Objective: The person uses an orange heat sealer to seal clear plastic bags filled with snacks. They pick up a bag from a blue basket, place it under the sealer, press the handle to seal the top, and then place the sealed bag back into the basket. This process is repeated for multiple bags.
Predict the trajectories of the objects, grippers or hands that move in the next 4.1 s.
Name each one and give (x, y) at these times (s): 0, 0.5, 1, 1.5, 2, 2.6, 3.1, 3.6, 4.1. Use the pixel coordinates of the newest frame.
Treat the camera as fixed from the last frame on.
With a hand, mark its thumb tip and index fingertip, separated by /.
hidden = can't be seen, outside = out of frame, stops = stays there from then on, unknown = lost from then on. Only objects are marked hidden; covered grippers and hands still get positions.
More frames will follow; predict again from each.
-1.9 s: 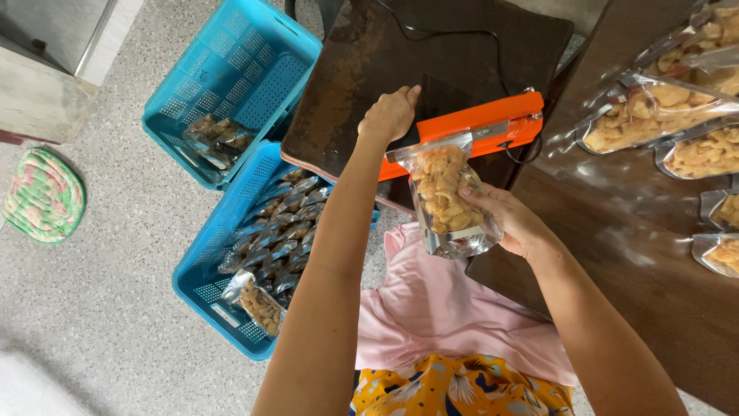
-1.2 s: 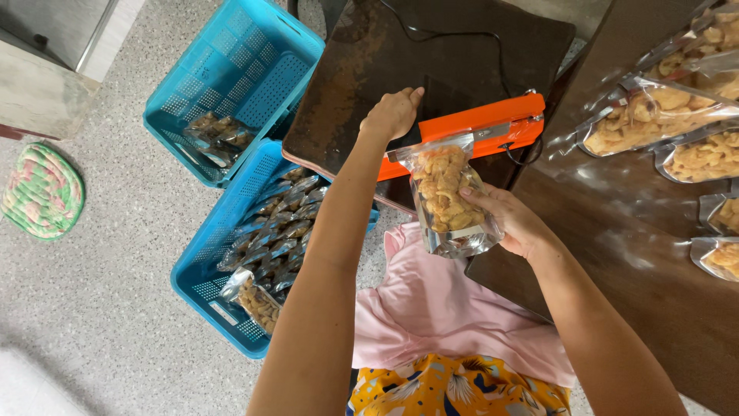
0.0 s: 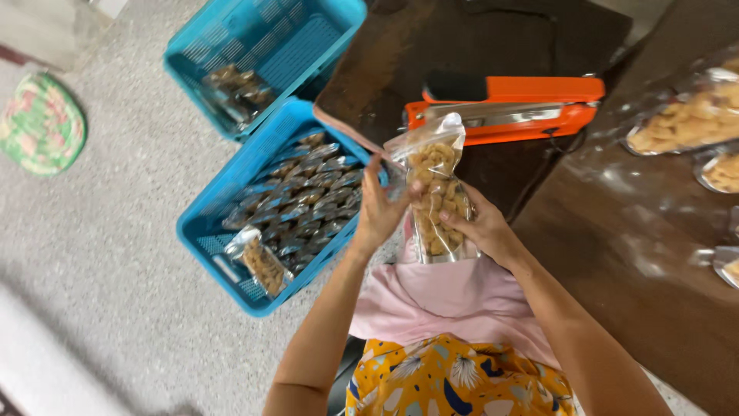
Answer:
clear snack bag: (434, 191) (286, 203) (263, 239) (273, 242) stops
clear snack bag: (730, 269) hidden hidden hidden outside outside (574, 248) (497, 207) (480, 179)
left hand: (421, 182)/(378, 148) (298, 214)/(270, 204) (284, 234)/(252, 236) (300, 241)/(260, 238) (553, 220)/(552, 195) outside (632, 188)/(608, 199) (492, 42)/(478, 42) (473, 58)/(457, 68)
right hand: (443, 214)/(446, 185) (353, 216)/(353, 194) (433, 182)/(432, 173) (494, 177)/(490, 162) outside outside (627, 286)/(612, 227) (533, 194)/(511, 191) (513, 152)/(491, 157)

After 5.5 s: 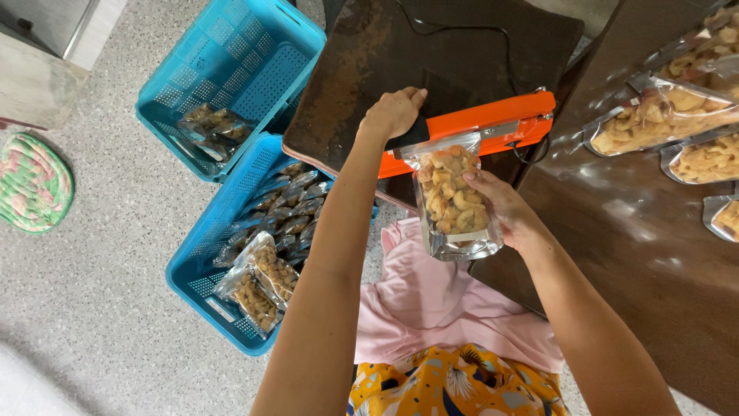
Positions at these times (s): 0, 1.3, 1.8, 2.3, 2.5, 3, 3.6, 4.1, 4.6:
orange heat sealer: (471, 129) (474, 126) (445, 132) stops
clear snack bag: (453, 196) (447, 196) (372, 222) (266, 234) (279, 234) (283, 244) stops
left hand: (421, 90)/(417, 92) (442, 60)/(433, 47) (383, 248)/(341, 209) (277, 234)/(245, 235) (289, 233)/(256, 235) (295, 238)/(255, 240) (495, 222)/(503, 225) outside outside
right hand: (467, 174)/(454, 173) (461, 181)/(448, 177) (372, 231)/(378, 200) (377, 212)/(377, 200) (424, 197)/(418, 186) (506, 201)/(503, 189) outside outside outside

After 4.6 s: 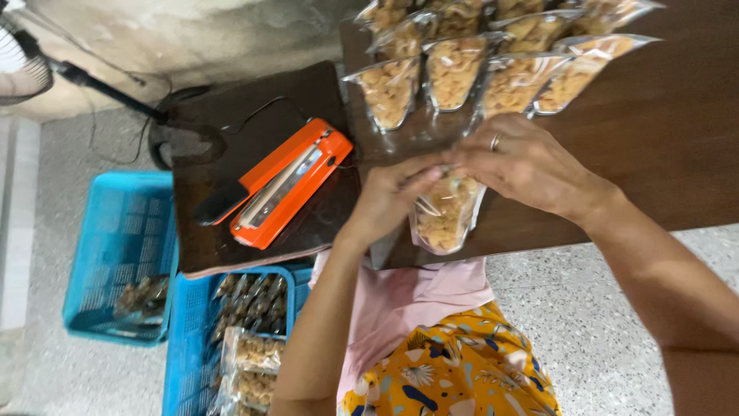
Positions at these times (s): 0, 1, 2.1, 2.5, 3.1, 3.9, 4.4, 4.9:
orange heat sealer: (286, 181) (296, 160) (297, 161) (301, 160) (304, 160) (296, 162) (281, 168) (281, 168)
clear snack bag: (446, 208) (272, 206) (250, 211) (247, 215) (247, 218) (246, 220) (242, 258) (172, 330)
left hand: (436, 177)/(437, 154) (216, 146)/(210, 151) (222, 158)/(229, 166) (226, 157)/(237, 165) (232, 160)/(243, 167) (222, 160)/(232, 166) (170, 223)/(146, 216) (242, 316)/(231, 319)
right hand: (464, 175)/(459, 162) (317, 204)/(321, 201) (296, 201)/(300, 200) (295, 203)/(298, 203) (293, 205)/(296, 205) (293, 206)/(296, 206) (295, 248)/(302, 232) (240, 306)/(246, 283)

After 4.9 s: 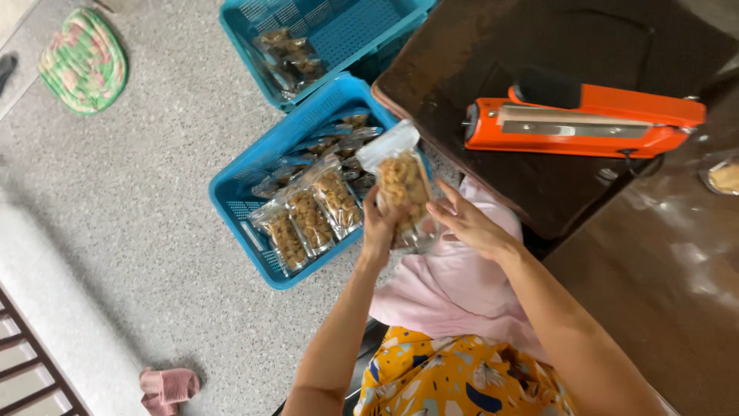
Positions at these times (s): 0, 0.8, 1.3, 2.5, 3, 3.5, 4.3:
orange heat sealer: (581, 119) (581, 119) (581, 119) (581, 119) (612, 118) (597, 116) (601, 121)
clear snack bag: (402, 187) (354, 165) (364, 168) stops
clear snack bag: hidden hidden outside (653, 243) (574, 202) (563, 183) (558, 189)
left hand: (406, 204)/(379, 188) (367, 178)/(335, 169) (373, 194)/(344, 186) outside/(728, 166) (642, 18)/(618, 14) (598, 48)/(577, 47) (596, 54)/(573, 59)
right hand: (432, 207)/(435, 182) (666, 214)/(655, 196) outside outside/(731, 237) (655, 211)/(618, 206) (641, 173)/(604, 172) (631, 178)/(597, 179)

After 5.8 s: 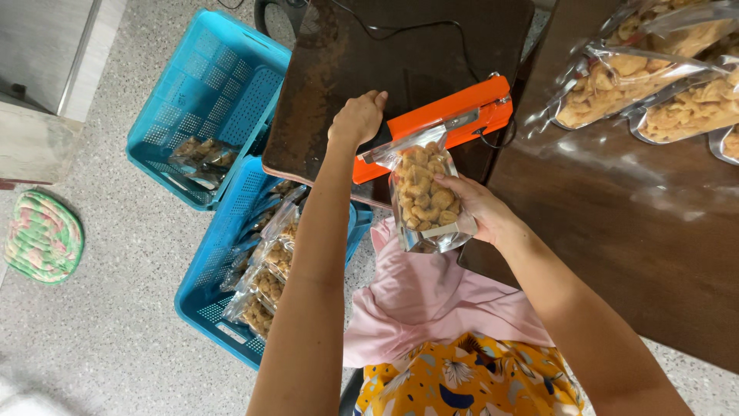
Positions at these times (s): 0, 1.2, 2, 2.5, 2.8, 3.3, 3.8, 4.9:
orange heat sealer: (433, 125) (414, 127) (414, 127) (414, 127) (414, 127) (414, 127) (424, 119) (434, 122)
clear snack bag: (425, 192) (304, 253) (302, 208) stops
clear snack bag: (605, 90) (605, 90) (605, 90) (605, 90) (587, 96) (539, 231) (454, 212) (426, 189)
left hand: (382, 92)/(378, 99) (310, 268)/(293, 258) (322, 222)/(291, 209) (322, 220)/(312, 207) (450, 193)/(458, 173) (551, 182)/(562, 168) (398, 63)/(394, 62) (379, 86)/(370, 104)
right hand: (441, 176)/(428, 180) (318, 252)/(322, 235) (490, 193)/(483, 185) (678, 88)/(694, 55) (658, 90)/(665, 91) (628, 213)/(603, 161) (486, 218)/(469, 196) (437, 177)/(424, 168)

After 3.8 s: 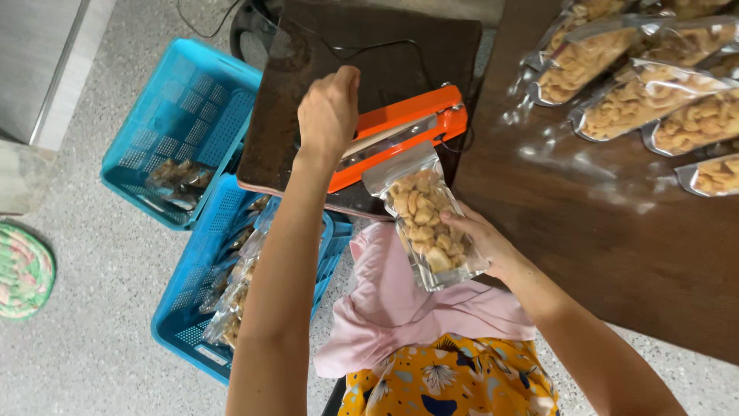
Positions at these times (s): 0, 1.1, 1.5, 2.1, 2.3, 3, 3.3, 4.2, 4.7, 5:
orange heat sealer: (393, 134) (406, 138) (409, 139) (409, 139) (412, 139) (416, 139) (407, 130) (418, 132) stops
clear snack bag: (427, 220) (398, 198) (397, 199) (395, 199) (395, 199) (399, 200) (398, 193) (288, 274) (189, 319) (185, 315)
left hand: (357, 82)/(355, 82) (347, 104)/(341, 121) (347, 105)/(346, 118) (350, 112)/(350, 110) (352, 112)/(349, 104) (355, 108)/(350, 101) (354, 89)/(346, 71) (308, 293)/(273, 259) (215, 309)/(183, 328) (212, 312)/(186, 312)
right hand: (446, 217)/(433, 199) (400, 182)/(391, 175) (401, 185)/(394, 175) (399, 186)/(393, 177) (399, 186)/(392, 177) (408, 189)/(402, 179) (416, 198)/(407, 180) (333, 212)/(318, 228) (356, 211)/(353, 209) (381, 199)/(377, 194)

